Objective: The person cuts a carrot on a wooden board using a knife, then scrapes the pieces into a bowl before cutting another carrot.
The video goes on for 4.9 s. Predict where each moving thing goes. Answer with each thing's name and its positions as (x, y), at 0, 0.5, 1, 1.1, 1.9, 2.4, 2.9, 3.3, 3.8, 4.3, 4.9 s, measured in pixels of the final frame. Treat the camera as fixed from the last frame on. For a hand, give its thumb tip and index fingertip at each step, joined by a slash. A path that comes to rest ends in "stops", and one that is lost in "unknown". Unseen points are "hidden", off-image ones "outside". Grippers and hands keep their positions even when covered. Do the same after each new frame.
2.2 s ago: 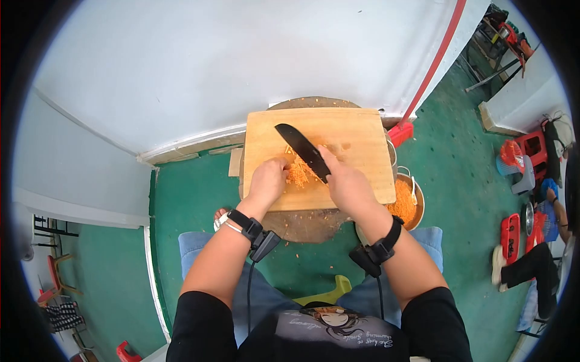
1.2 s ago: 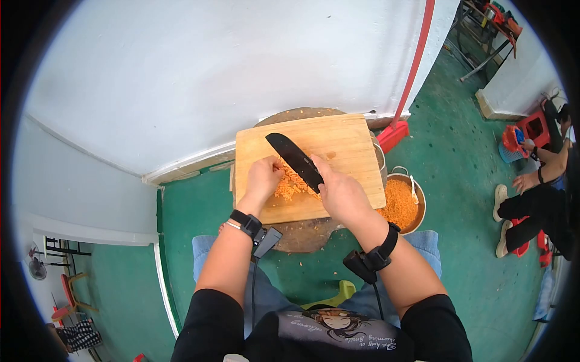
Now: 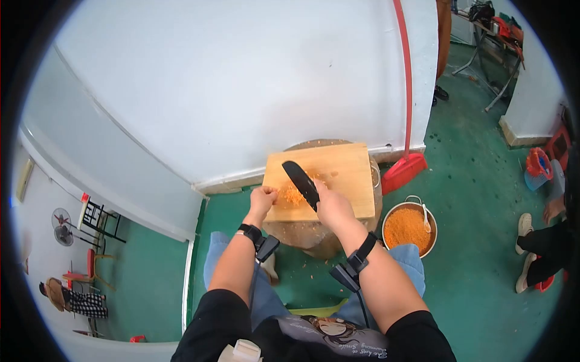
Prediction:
black kitchen knife: (301, 183) (283, 203) (288, 187) (285, 187) stops
small carrot piece: hidden (277, 182) (286, 195) (285, 196) (287, 198) (287, 199) stops
left hand: (276, 193)/(277, 192) (275, 183)/(275, 183) (283, 199)/(283, 195) (281, 198)/(281, 193) (287, 199)/(285, 197) (287, 198)/(284, 197) (285, 198)/(284, 198) stops
right hand: (320, 204)/(318, 180) (296, 212)/(291, 196) (305, 206)/(301, 186) (304, 207)/(298, 187) (303, 208)/(297, 187) stops

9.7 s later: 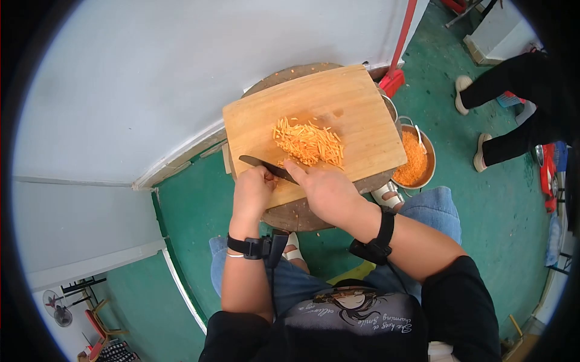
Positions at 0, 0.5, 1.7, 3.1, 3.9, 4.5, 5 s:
black kitchen knife: (271, 168) (290, 136) (331, 98) (292, 170) (297, 152) (298, 155) (301, 150)
bunch of carrot strips: hidden hidden hidden (256, 164) (282, 161) (282, 167) (277, 162)
left hand: (272, 181)/(270, 177) (273, 162)/(272, 159) (318, 146)/(320, 131) (257, 159)/(254, 154) (288, 167)/(274, 150) (276, 157)/(271, 152) (278, 157)/(268, 146)
right hand: (317, 191)/(294, 163) (329, 164)/(316, 133) (361, 134)/(358, 102) (326, 189)/(317, 166) (335, 173)/(329, 156) (334, 177)/(329, 159) (341, 173)/(335, 157)

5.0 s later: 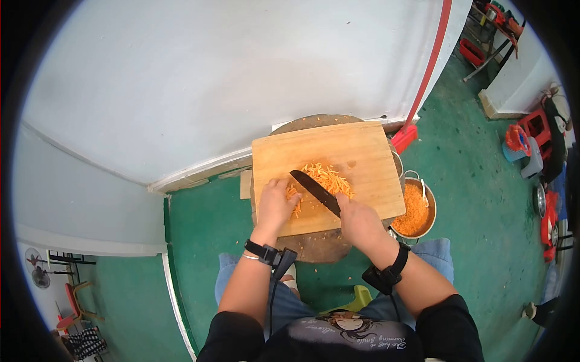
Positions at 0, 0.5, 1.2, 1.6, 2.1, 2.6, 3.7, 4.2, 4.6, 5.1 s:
black kitchen knife: (316, 191) (310, 187) (304, 186) (300, 185) (299, 187) (302, 181) (298, 183) (294, 185) stops
left hand: (295, 193)/(288, 182) (300, 197)/(293, 189) (299, 194)/(294, 189) (300, 197)/(295, 190) (299, 199)/(294, 195) (295, 194)/(288, 190) (294, 192)/(289, 191) (294, 195)/(292, 194) stops
right hand: (347, 216)/(343, 202) (341, 214)/(338, 200) (332, 210)/(330, 204) (328, 209)/(327, 205) (327, 207)/(326, 202) (329, 207)/(328, 201) (323, 203)/(321, 200) (322, 209)/(321, 203) (319, 205)/(318, 200) (318, 203)/(318, 199)

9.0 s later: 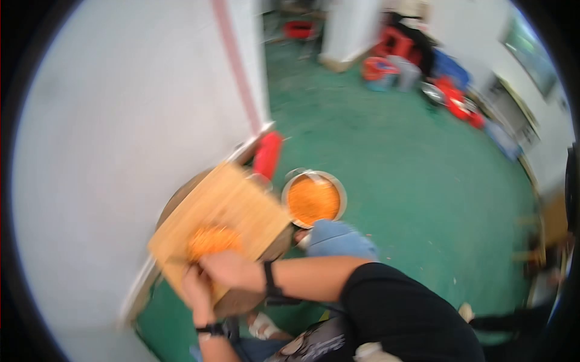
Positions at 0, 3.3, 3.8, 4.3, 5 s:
black kitchen knife: (186, 262) hidden hidden hidden (198, 250)

